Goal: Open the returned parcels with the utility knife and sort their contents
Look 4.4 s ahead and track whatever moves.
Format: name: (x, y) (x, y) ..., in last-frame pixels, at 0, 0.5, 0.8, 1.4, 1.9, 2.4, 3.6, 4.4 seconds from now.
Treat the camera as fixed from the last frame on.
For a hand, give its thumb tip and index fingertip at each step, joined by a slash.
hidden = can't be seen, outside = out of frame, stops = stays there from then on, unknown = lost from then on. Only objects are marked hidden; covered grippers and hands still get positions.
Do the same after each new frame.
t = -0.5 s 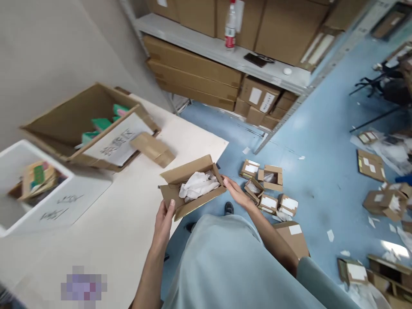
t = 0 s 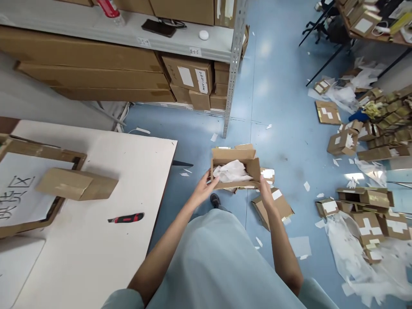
open cardboard box: (235, 167) (241, 154) stops
white wrapping sheet: (232, 172) (240, 157) (240, 157) hidden hidden hidden hidden hidden
taped cardboard parcel with white label: (79, 185) (79, 185) (79, 185) (81, 185) (77, 198) (114, 269) (115, 271) (99, 287)
left hand: (219, 176)/(216, 168) (198, 189)/(198, 186) (153, 215)/(160, 209) outside/(70, 289) outside (109, 296)/(99, 299) outside/(106, 307) outside
right hand: (260, 175)/(256, 170) (225, 171)/(224, 170) (167, 186)/(172, 179) (79, 211)/(88, 184) (77, 214)/(70, 197) (126, 252)/(95, 263) (112, 256)/(121, 247) (85, 286)/(98, 269)

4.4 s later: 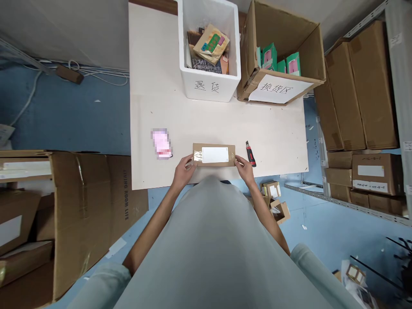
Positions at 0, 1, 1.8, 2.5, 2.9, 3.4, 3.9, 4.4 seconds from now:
taped cardboard parcel with white label: (214, 155) (224, 155) (205, 156) (216, 163) (220, 158) (221, 156) (220, 157) (219, 159)
red and black utility knife: (250, 154) (250, 154) (250, 154) (250, 154) (250, 154) (249, 152) (233, 152) (216, 162)
left hand: (196, 162)/(194, 154) (223, 170)/(220, 155) (181, 162)/(180, 161) (200, 175)/(198, 172) (204, 165)/(202, 161) (202, 165)/(197, 157) (206, 163)/(205, 157) (207, 167)/(207, 159)

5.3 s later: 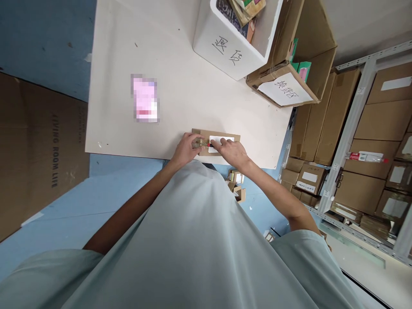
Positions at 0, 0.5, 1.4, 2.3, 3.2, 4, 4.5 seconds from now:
taped cardboard parcel with white label: (216, 143) (218, 143) (212, 141) (227, 144) (231, 143) stops
red and black utility knife: (212, 143) (241, 147) (251, 147) (264, 145) (234, 155) (237, 159) (267, 152)
left hand: (203, 148)/(204, 139) (204, 147)/(202, 139) (202, 144)/(191, 136) (210, 142)/(206, 137) (224, 136)/(222, 134) (220, 136)/(221, 135) (221, 134)/(218, 131)
right hand: (223, 148)/(212, 141) (244, 149)/(234, 144) (236, 147)/(230, 148) (251, 145)/(244, 141) (225, 159)/(224, 148) (226, 166)/(222, 156) (249, 154)/(245, 149)

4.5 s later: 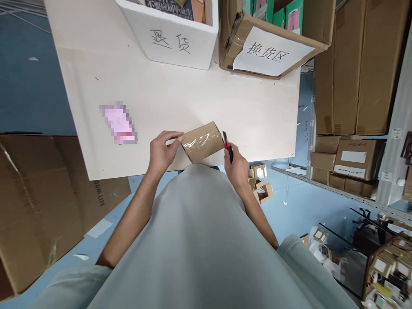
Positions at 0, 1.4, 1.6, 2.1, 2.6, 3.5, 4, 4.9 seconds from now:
taped cardboard parcel with white label: (202, 142) (203, 140) (194, 144) (175, 151) (207, 147) (207, 147) (209, 148) (210, 146)
red and black utility knife: (229, 148) (226, 152) (230, 150) (211, 146) (233, 143) (198, 150) (212, 148) (238, 143)
left hand: (183, 137)/(184, 134) (219, 141)/(219, 139) (204, 146)/(203, 138) (162, 162)/(148, 147) (193, 154)/(190, 142) (194, 153)/(193, 143) (195, 154)/(192, 143) (196, 152)/(188, 143)
right hand: (226, 151)/(225, 145) (229, 162)/(228, 151) (230, 154)/(228, 146) (210, 142)/(208, 143) (232, 148)/(231, 143) (209, 151)/(199, 147) (223, 150)/(217, 147) (240, 145)/(236, 143)

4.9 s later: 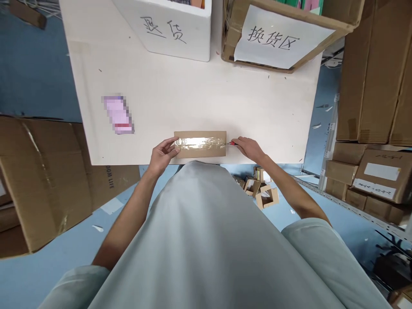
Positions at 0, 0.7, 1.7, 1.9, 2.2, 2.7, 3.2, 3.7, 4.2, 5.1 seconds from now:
taped cardboard parcel with white label: (200, 144) (181, 145) (186, 142) stops
red and black utility knife: (234, 143) (214, 144) (180, 157) (177, 156) (178, 155) (173, 153) (174, 167) (210, 152) (215, 148) (210, 148)
left hand: (182, 149)/(178, 139) (157, 149)/(153, 140) (173, 136)/(175, 131) (172, 135)/(175, 132) (172, 135)/(175, 132) (171, 135)/(174, 132) (171, 134)/(174, 132) (170, 133)/(173, 130) (203, 141)/(208, 138) (202, 140)/(208, 137)
right hand: (235, 145)/(232, 143) (213, 143)/(210, 142) (177, 162)/(179, 148) (174, 162)/(178, 146) (174, 161)/(181, 146) (170, 158)/(177, 146) (174, 175)/(179, 164) (206, 158)/(212, 146) (214, 154)/(215, 139) (211, 157)/(213, 139)

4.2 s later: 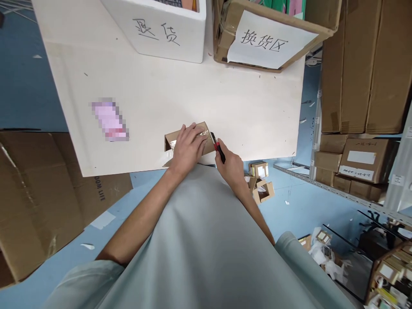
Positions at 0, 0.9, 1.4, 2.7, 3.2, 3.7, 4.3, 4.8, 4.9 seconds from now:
taped cardboard parcel with white label: (190, 142) (189, 144) (190, 142) (190, 143) (190, 143) (183, 147) (195, 142) (170, 145) (169, 146)
red and black utility knife: (218, 148) (214, 147) (214, 151) (214, 144) (221, 160) (216, 142) (218, 157) (208, 148) (208, 148)
left hand: (207, 141)/(211, 138) (206, 140)/(210, 137) (206, 140)/(211, 138) (205, 141)/(209, 139) (204, 142)/(207, 139) (194, 163)/(182, 136) (186, 151)/(173, 135) (145, 155)/(137, 138) (146, 157)/(139, 141)
right hand: (219, 153)/(218, 139) (216, 156)/(216, 138) (215, 157)/(215, 139) (214, 153)/(216, 135) (223, 167)/(223, 153) (214, 137)/(214, 131) (213, 147)/(210, 140) (206, 140)/(203, 140) (207, 139)/(205, 138)

